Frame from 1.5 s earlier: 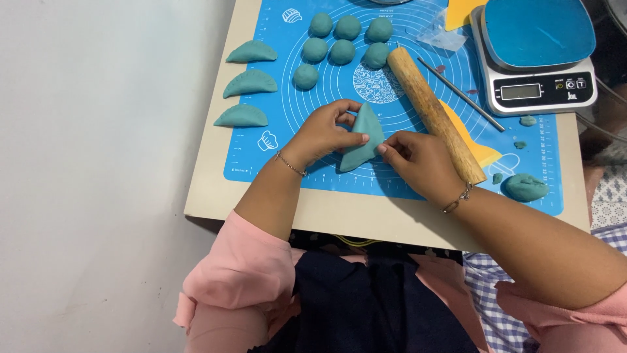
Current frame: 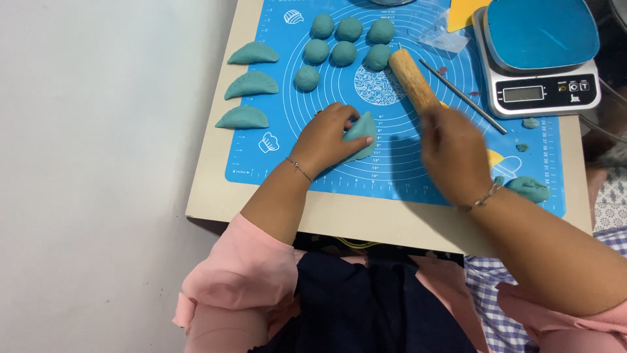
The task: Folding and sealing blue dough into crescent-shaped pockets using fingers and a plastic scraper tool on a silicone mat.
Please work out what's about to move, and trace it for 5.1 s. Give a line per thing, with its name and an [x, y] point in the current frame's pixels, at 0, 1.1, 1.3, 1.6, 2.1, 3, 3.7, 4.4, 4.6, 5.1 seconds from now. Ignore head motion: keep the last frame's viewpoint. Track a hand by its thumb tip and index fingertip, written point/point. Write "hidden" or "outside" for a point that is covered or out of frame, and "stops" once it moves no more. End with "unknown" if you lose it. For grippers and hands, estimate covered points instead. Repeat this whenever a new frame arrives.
blue dough crescent: [362, 136] [359, 135] [350, 118] [343, 108] [339, 101] [339, 106] [334, 122] [317, 120] [312, 119] [312, 119]
small yellow scraper with handle hole: [493, 157] [493, 157] [493, 157] [493, 157] [493, 157] [493, 157] [493, 157] [454, 116] [456, 115] [497, 70]
thin metal rod: [462, 96] [392, 134] [397, 143] [393, 145] [399, 138] [393, 140] [390, 153] [390, 153] [390, 158] [417, 130]
wooden rolling pin: [421, 96] [421, 96] [421, 96] [421, 96] [421, 96] [421, 96] [421, 96] [430, 114] [423, 103] [423, 103]
left hand: [369, 141]/[358, 119] [351, 141]/[356, 125] [353, 132]/[351, 124] [357, 128]/[358, 119] [351, 129]/[357, 124] [346, 138]/[352, 125] [341, 151]/[351, 135] [367, 178]/[371, 168] [375, 176]/[373, 163] [404, 203]/[422, 163]
right hand: [426, 122]/[422, 116] [407, 160]/[403, 144] [412, 164]/[413, 153] [412, 162]/[414, 158] [417, 155]/[418, 154] [409, 157]/[412, 158] [466, 107]/[466, 103] [462, 131]/[473, 131] [469, 126]/[473, 126] [502, 85]/[508, 81]

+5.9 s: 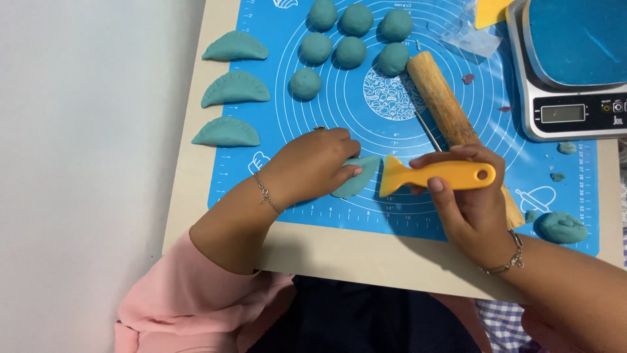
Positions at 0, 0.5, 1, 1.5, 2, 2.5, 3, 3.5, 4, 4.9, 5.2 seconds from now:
blue dough crescent: [357, 176] [351, 175] [352, 176] [350, 178] [347, 184] [353, 184] [353, 181] [348, 183] [350, 188] [362, 183] [361, 175]
small yellow scraper with handle hole: [437, 176] [424, 173] [420, 176] [414, 177] [405, 172] [434, 160] [435, 165] [422, 161] [439, 150] [472, 174] [433, 188]
right hand: [435, 181]/[453, 157] [422, 178]/[441, 164] [417, 182]/[439, 170] [410, 186]/[430, 174] [398, 174]/[413, 162] [423, 160]/[441, 143] [431, 163]/[437, 153] [424, 158]/[436, 146] [444, 140]/[455, 133] [459, 180]/[496, 167] [426, 197]/[447, 185]

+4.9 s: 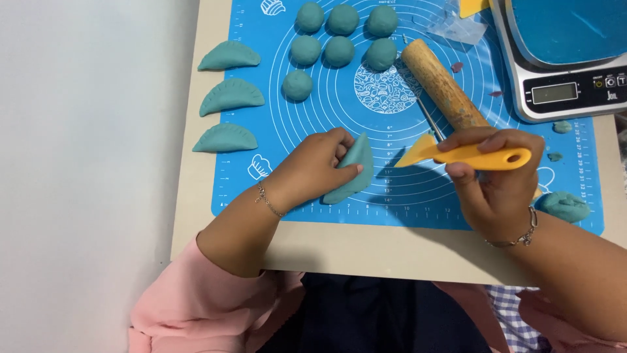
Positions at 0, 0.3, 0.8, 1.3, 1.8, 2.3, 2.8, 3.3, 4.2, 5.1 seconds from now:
small yellow scraper with handle hole: [464, 156] [428, 174] [409, 177] [403, 181] [432, 173] [440, 169] [424, 185] [412, 201] [408, 201] [399, 202]
left hand: [362, 170]/[354, 149] [353, 164]/[344, 152] [354, 166]/[340, 159] [355, 166]/[338, 160] [353, 165]/[337, 163] [362, 170]/[351, 144] [356, 163]/[330, 116] [358, 167]/[344, 124] stops
right hand: [453, 164]/[488, 148] [422, 183]/[442, 170] [401, 194]/[422, 176] [395, 198]/[413, 179] [420, 177]/[433, 163] [428, 178]/[456, 159] [414, 200]/[438, 180] [406, 223]/[425, 199] [404, 219]/[419, 198] [395, 217]/[411, 199]

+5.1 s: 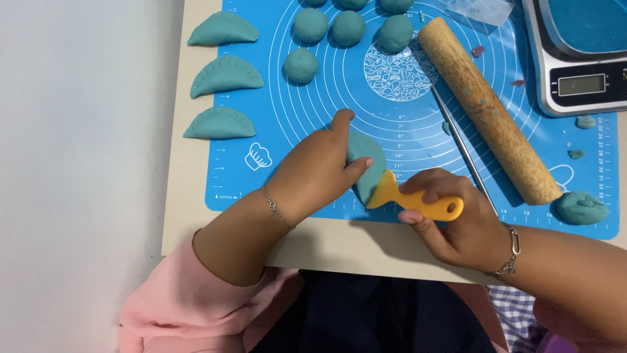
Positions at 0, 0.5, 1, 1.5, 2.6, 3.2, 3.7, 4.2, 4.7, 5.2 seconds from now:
blue dough crescent: [366, 166] [372, 169] [368, 166] [373, 164] [406, 161] [433, 169] [433, 169] [398, 167] [394, 151] [403, 154]
small yellow scraper with handle hole: [414, 200] [408, 199] [467, 174] [496, 154] [528, 134] [538, 159] [622, 145] [490, 127] [433, 126] [429, 119]
wooden rolling pin: [489, 111] [489, 111] [489, 111] [489, 111] [489, 111] [489, 111] [489, 111] [489, 111] [489, 111] [511, 109]
left hand: [368, 162]/[352, 115] [368, 162]/[354, 117] [367, 161]/[355, 116] [367, 159]/[351, 111] [385, 144]/[377, 99] [438, 165]/[420, 156] [452, 187]/[462, 181] [366, 111]/[364, 100] [366, 141]/[361, 120] [376, 148]/[373, 128]
right hand: [409, 215]/[427, 198] [397, 211]/[414, 194] [451, 168]/[475, 161] [495, 140]/[507, 134] [519, 125]/[540, 125] [545, 145]/[541, 135] [605, 133]/[602, 124] [462, 153]/[474, 142] [432, 164]/[430, 145] [452, 145]/[454, 129]

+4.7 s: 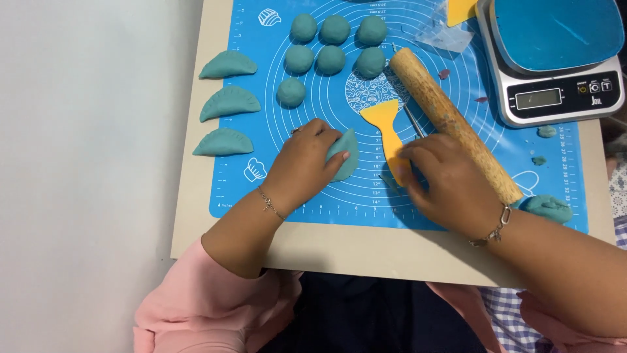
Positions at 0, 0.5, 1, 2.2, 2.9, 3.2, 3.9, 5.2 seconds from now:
blue dough crescent: [344, 156] [348, 158] [363, 174] [323, 165] [311, 172] [312, 167] [310, 162] [312, 166]
left hand: [343, 153]/[340, 136] [351, 159]/[350, 142] [365, 162]/[365, 145] [331, 152]/[332, 139] [329, 152]/[332, 139] [330, 152]/[332, 139] [329, 150]/[330, 140] [326, 156]/[320, 147]
right hand: [402, 172]/[398, 155] [420, 156]/[422, 141] [386, 169]/[383, 161] [361, 181]/[346, 154] [360, 173]/[347, 152] [367, 166]/[348, 153] [374, 162]/[352, 156] [362, 179]/[348, 169]

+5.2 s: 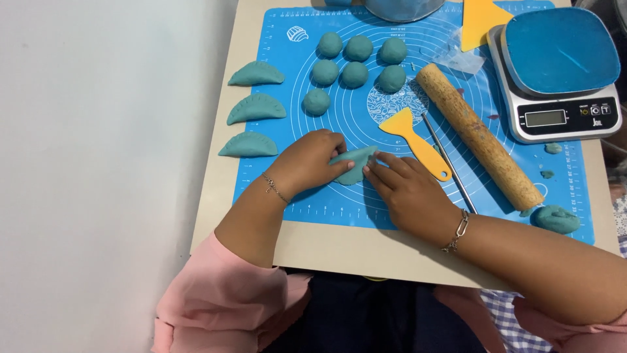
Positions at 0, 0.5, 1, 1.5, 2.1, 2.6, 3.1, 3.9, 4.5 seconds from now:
blue dough crescent: [354, 166] [359, 168] [354, 176] stops
left hand: [351, 163]/[344, 154] [360, 163]/[347, 157] [358, 171]/[344, 167] [355, 166]/[335, 176] [353, 166]/[331, 181] [349, 169]/[328, 184] [348, 173]/[328, 188] [344, 171]/[332, 187] [343, 173]/[329, 187]
right hand: [383, 186]/[369, 177] [401, 172]/[383, 166] [386, 188]/[369, 184] [381, 196]/[369, 188] [372, 208]/[367, 200] [367, 212]/[358, 201] [364, 218]/[352, 204] [341, 228]/[332, 214] [334, 223]/[325, 209]

